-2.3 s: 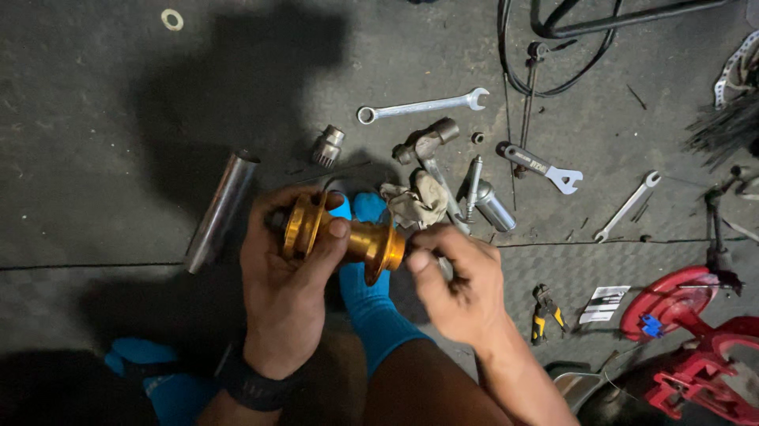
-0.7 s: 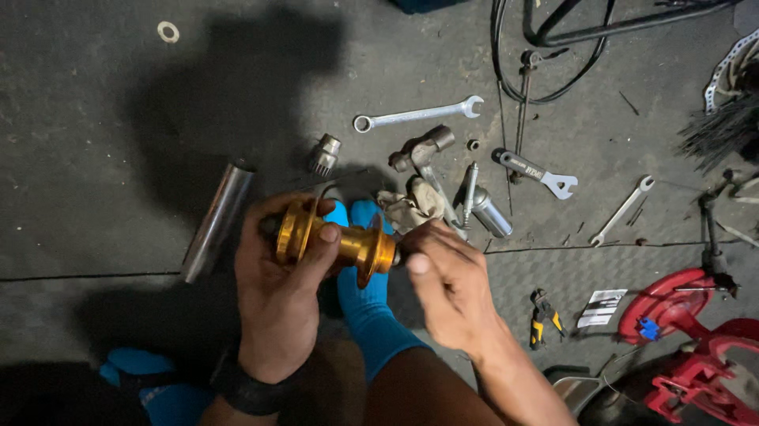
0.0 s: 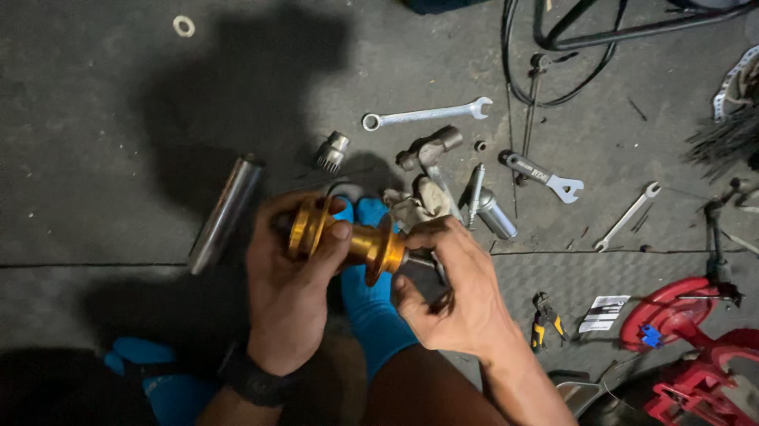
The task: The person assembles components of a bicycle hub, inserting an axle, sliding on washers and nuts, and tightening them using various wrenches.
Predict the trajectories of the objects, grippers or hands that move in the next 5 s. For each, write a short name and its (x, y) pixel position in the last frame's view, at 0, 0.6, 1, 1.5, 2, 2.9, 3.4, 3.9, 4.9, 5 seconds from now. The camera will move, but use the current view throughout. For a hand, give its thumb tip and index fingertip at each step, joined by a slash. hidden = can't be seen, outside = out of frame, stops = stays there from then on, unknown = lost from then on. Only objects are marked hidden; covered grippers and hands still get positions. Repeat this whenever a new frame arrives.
gold bicycle hub with axle: (346, 240) (344, 240) (348, 244) (349, 243) (346, 242) (314, 227) (322, 223) (329, 227) stops
small metal spacer sleeve: (480, 146) (480, 146) (480, 146) (480, 146) (480, 146) (443, 209) (423, 242) (426, 246) (424, 245) (405, 249)
left hand: (340, 230)/(317, 199) (340, 232)/(316, 200) (339, 234)/(316, 201) (344, 232)/(324, 198) (339, 230)/(321, 197) (297, 210)/(293, 190) (304, 208)/(290, 185) (318, 213)/(298, 186) (323, 220)/(296, 185) (316, 221)/(292, 188)
right hand: (409, 283)/(411, 250) (404, 289)/(407, 254) (400, 275)/(415, 248) (405, 280)/(419, 253) (399, 274)/(413, 251) (479, 172)/(484, 137) (419, 259)/(428, 235) (421, 260)/(431, 240) (423, 260)/(427, 243) (417, 267)/(423, 244)

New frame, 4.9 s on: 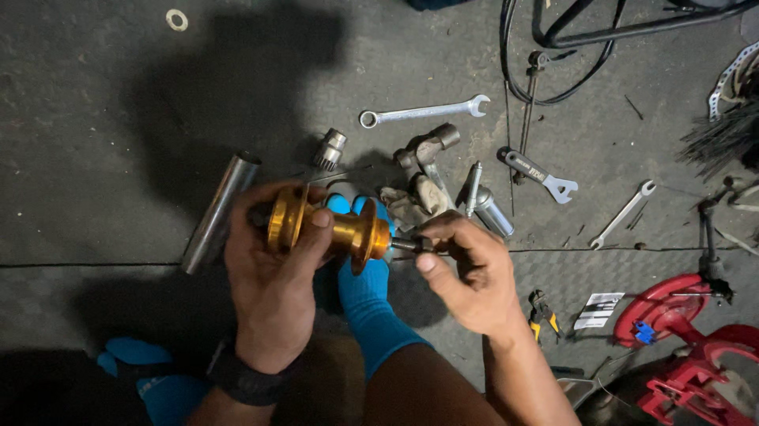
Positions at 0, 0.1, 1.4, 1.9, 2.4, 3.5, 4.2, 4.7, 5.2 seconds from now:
gold bicycle hub with axle: (328, 230) (323, 230) hidden hidden (286, 228) (327, 230) (324, 232) (337, 230) (343, 233)
small metal spacer sleeve: (423, 245) (405, 249) hidden hidden hidden (388, 238) (374, 235) (401, 232) (415, 235)
small axle lock nut: (639, 246) (639, 246) (639, 246) hidden hidden (436, 250) (425, 251) (438, 249) (439, 250)
right hand: (423, 260)/(426, 242) (415, 267)/(422, 243) (488, 279)/(488, 277) (632, 244)/(635, 240) (663, 246)/(668, 249) (411, 267)/(421, 233) (420, 268)/(418, 239) (441, 258)/(437, 241) (439, 263)/(439, 247)

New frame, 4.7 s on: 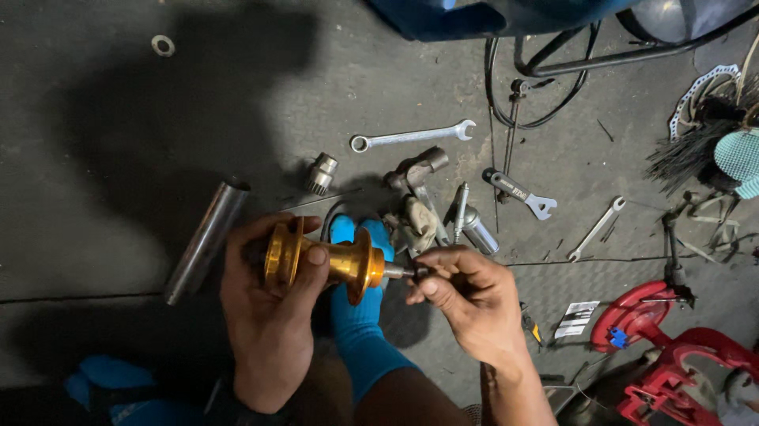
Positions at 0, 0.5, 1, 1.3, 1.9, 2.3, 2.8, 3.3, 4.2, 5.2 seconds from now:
gold bicycle hub with axle: (325, 260) (330, 262) (333, 263) (343, 266) (342, 266) (328, 260) (334, 266) (329, 266) (359, 254) (337, 252)
small metal spacer sleeve: (393, 271) (397, 274) (400, 275) (409, 280) (409, 281) (399, 276) (403, 283) (396, 283) hidden (396, 282)
small axle lock nut: (422, 273) (422, 275) (423, 277) (428, 286) (426, 286) (419, 282) (426, 289) (408, 286) (414, 286) (403, 291)
left hand: (317, 249)/(291, 215) (324, 249)/(296, 217) (327, 248)/(299, 216) (336, 254)/(308, 219) (332, 254)/(308, 222) (321, 250)/(297, 215) (326, 255)/(310, 226) (323, 254)/(303, 224) (293, 224)/(314, 212) (269, 214)/(291, 205)
right hand: (425, 282)/(421, 265) (422, 287)/(423, 271) (417, 295)/(425, 269) (438, 271)/(423, 297) (431, 281)/(412, 291) (432, 316)/(410, 281) (424, 307)/(433, 277) (413, 290)/(410, 290) (433, 280)/(417, 291) (391, 296)/(404, 279)

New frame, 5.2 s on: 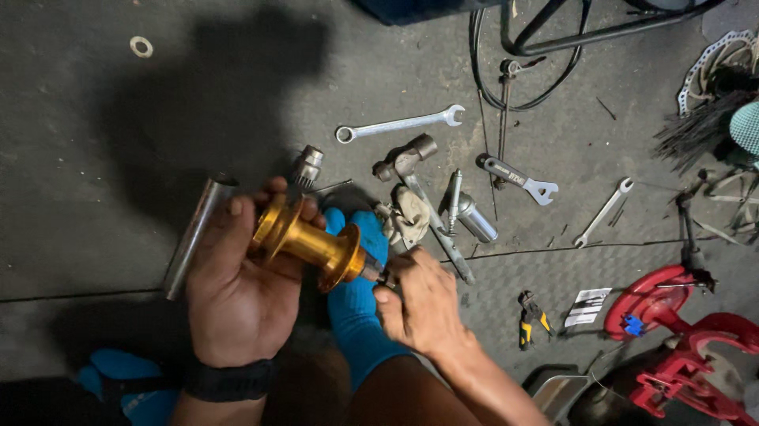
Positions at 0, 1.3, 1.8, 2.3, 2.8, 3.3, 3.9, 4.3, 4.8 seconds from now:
gold bicycle hub with axle: (308, 243) (309, 239) (299, 251) (293, 262) (336, 266) (347, 275) (349, 244) (335, 222) (333, 217)
small metal spacer sleeve: (370, 271) (370, 264) (345, 288) (327, 304) hidden hidden hidden hidden hidden
small axle lock nut: (389, 280) (384, 273) (357, 298) (338, 315) hidden hidden hidden hidden hidden
flat cone wrench with black handle: (517, 178) (517, 178) (503, 176) (523, 174) (531, 308) (487, 303) (450, 329) (380, 310) (326, 303)
left hand: (236, 207)/(258, 198) (232, 205)/(272, 196) (237, 214)/(269, 203) (256, 227)/(268, 211) (363, 296)/(332, 233) (386, 295)/(339, 232) (377, 277)/(338, 222) (355, 233)/(322, 193) (331, 250)/(321, 191)
right hand: (377, 287)/(390, 269) (409, 263)/(389, 278) (499, 184)/(516, 165) (515, 180)/(523, 165) (625, 344)/(591, 307) (571, 339)/(539, 323) (531, 399)/(496, 349) (412, 346)/(397, 338) (332, 332)/(316, 308)

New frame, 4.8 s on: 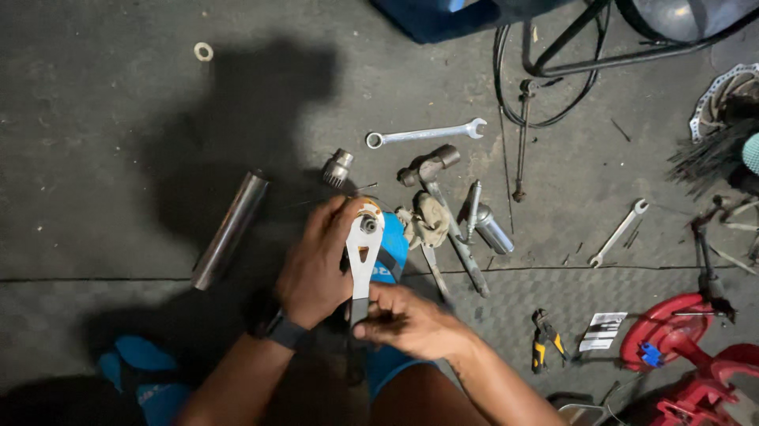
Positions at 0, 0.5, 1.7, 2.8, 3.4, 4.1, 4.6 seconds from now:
gold bicycle hub with axle: (366, 222) (346, 229) (360, 219) (385, 218) (376, 227) (364, 212) (340, 215)
flat cone wrench with black handle: (359, 296) (348, 299) (374, 288) (442, 246) (446, 282) (403, 276) (356, 269)
left hand: (361, 254)/(358, 197) (351, 274)/(332, 209) (357, 236)/(361, 194) (392, 228)/(376, 246) (389, 243)/(369, 231) (363, 227)/(355, 206) (354, 251)/(352, 220)
right hand: (356, 333)/(342, 310) (339, 343)/(327, 325) (373, 296)/(357, 288) (450, 243)/(433, 272) (448, 268)/(425, 302) (398, 264)/(387, 294) (340, 287)/(329, 305)

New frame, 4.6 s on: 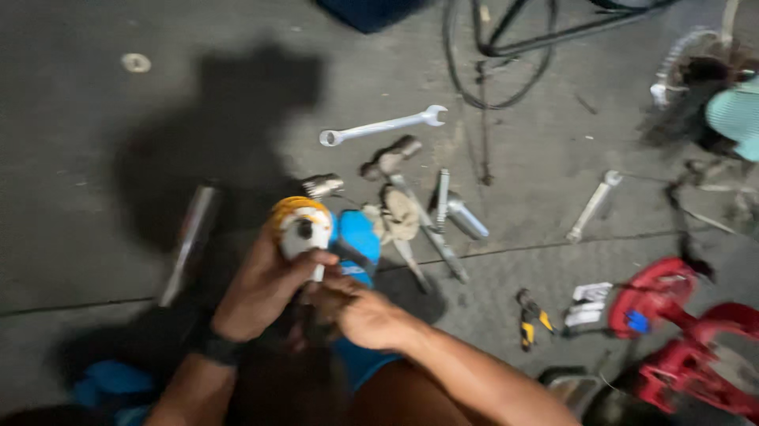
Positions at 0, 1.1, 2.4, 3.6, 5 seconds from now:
gold bicycle hub with axle: (299, 220) (279, 236) (292, 241) (292, 226) (281, 216)
flat cone wrench with black handle: (314, 275) (270, 264) (283, 270) (283, 252) (273, 243)
small silver open-ended wrench: (594, 206) (515, 182) (333, 250) (337, 242) (339, 231)
left hand: (317, 255)/(314, 223) (292, 268)/(282, 222) (298, 274)/(291, 225) (293, 259)/(279, 220) (270, 247)/(271, 260)
right hand: (312, 292)/(303, 311) (520, 193)/(512, 204) (338, 263)/(349, 246) (329, 252)/(357, 236) (335, 247)/(354, 218)

